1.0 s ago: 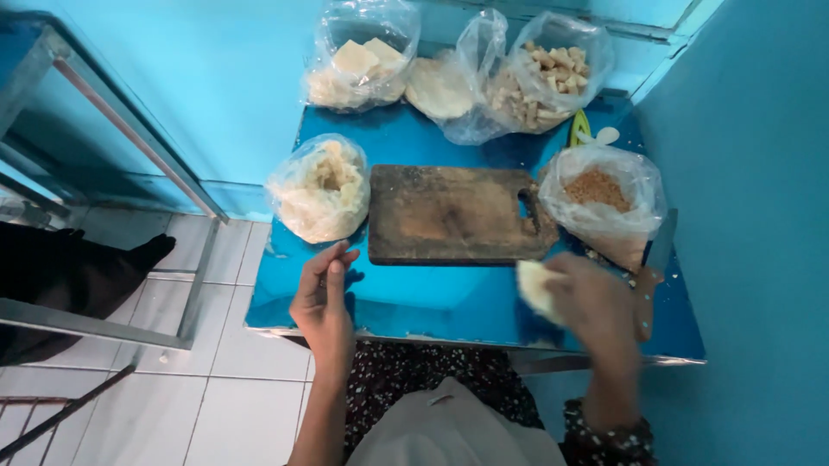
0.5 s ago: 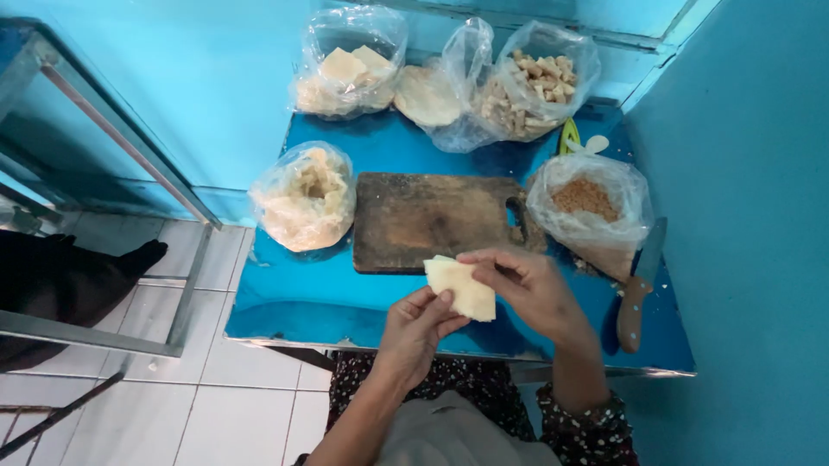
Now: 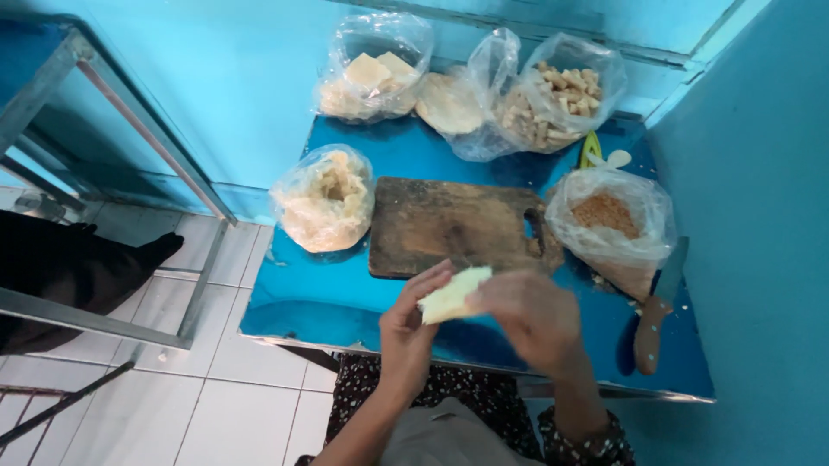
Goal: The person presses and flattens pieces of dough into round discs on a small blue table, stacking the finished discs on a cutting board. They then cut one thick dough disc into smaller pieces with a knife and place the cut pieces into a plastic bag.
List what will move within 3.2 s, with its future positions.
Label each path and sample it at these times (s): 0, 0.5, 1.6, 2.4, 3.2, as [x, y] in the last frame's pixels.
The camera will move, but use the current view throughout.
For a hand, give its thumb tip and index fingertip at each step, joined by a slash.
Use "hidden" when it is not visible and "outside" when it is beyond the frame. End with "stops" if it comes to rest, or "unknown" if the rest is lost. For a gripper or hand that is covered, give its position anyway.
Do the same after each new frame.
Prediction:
stack of pale dough slices: [453, 295] [425, 309] [386, 273] [413, 297] [368, 286]
small pale dough piece: hidden hidden hidden [409, 277] [427, 197]
left hand: [450, 305]/[449, 274] [430, 314]/[423, 267] [387, 294]/[402, 277] [399, 292]/[410, 278] [353, 288]/[343, 257]
right hand: [484, 307]/[476, 298] [438, 353]/[428, 346] [405, 305]/[395, 284] [428, 300]/[427, 290] [443, 216]/[438, 207]

